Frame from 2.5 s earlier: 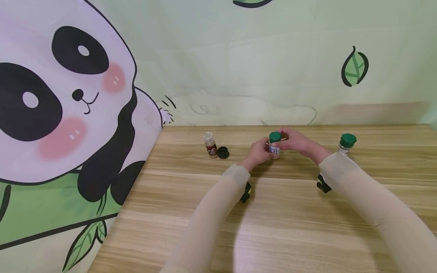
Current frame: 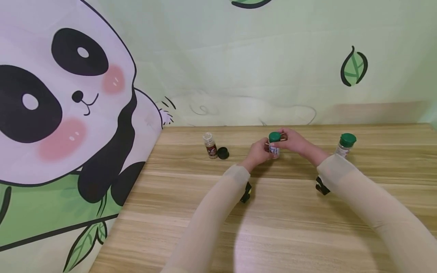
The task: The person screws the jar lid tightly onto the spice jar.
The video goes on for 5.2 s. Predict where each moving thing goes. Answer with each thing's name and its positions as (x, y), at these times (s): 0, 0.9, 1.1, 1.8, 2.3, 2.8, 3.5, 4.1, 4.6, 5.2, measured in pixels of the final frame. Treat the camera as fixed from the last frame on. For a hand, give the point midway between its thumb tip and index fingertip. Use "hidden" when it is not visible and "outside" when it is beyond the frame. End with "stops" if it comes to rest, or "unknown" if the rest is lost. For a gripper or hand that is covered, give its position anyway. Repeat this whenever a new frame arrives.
left hand: (268, 149) (268, 149) (268, 149) (268, 149) (268, 149) (268, 150) (268, 149) (268, 148) (264, 148) (258, 150)
right hand: (266, 140) (266, 140) (266, 139) (267, 140) (266, 140) (266, 139) (267, 140) (268, 139) (282, 140) (291, 142)

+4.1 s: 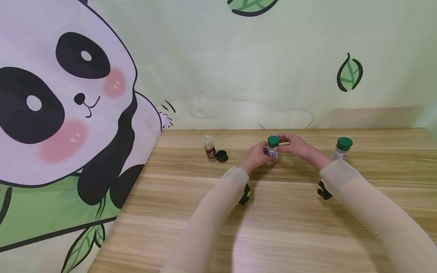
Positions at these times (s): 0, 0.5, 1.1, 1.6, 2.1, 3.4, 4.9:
left hand: (267, 151) (262, 151) (257, 153) (252, 164) (230, 168) (202, 143) (208, 146)
right hand: (267, 142) (280, 143) (289, 146) (279, 155) (260, 164) (225, 149) (220, 154)

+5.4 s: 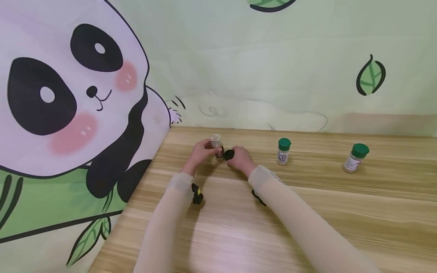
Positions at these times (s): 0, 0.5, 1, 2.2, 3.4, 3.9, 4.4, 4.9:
black spice jar lid: (229, 155) (229, 155) (232, 152) (229, 138) (219, 135) stops
right hand: (227, 154) (227, 154) (229, 152) (224, 139) (215, 136) (215, 137) stops

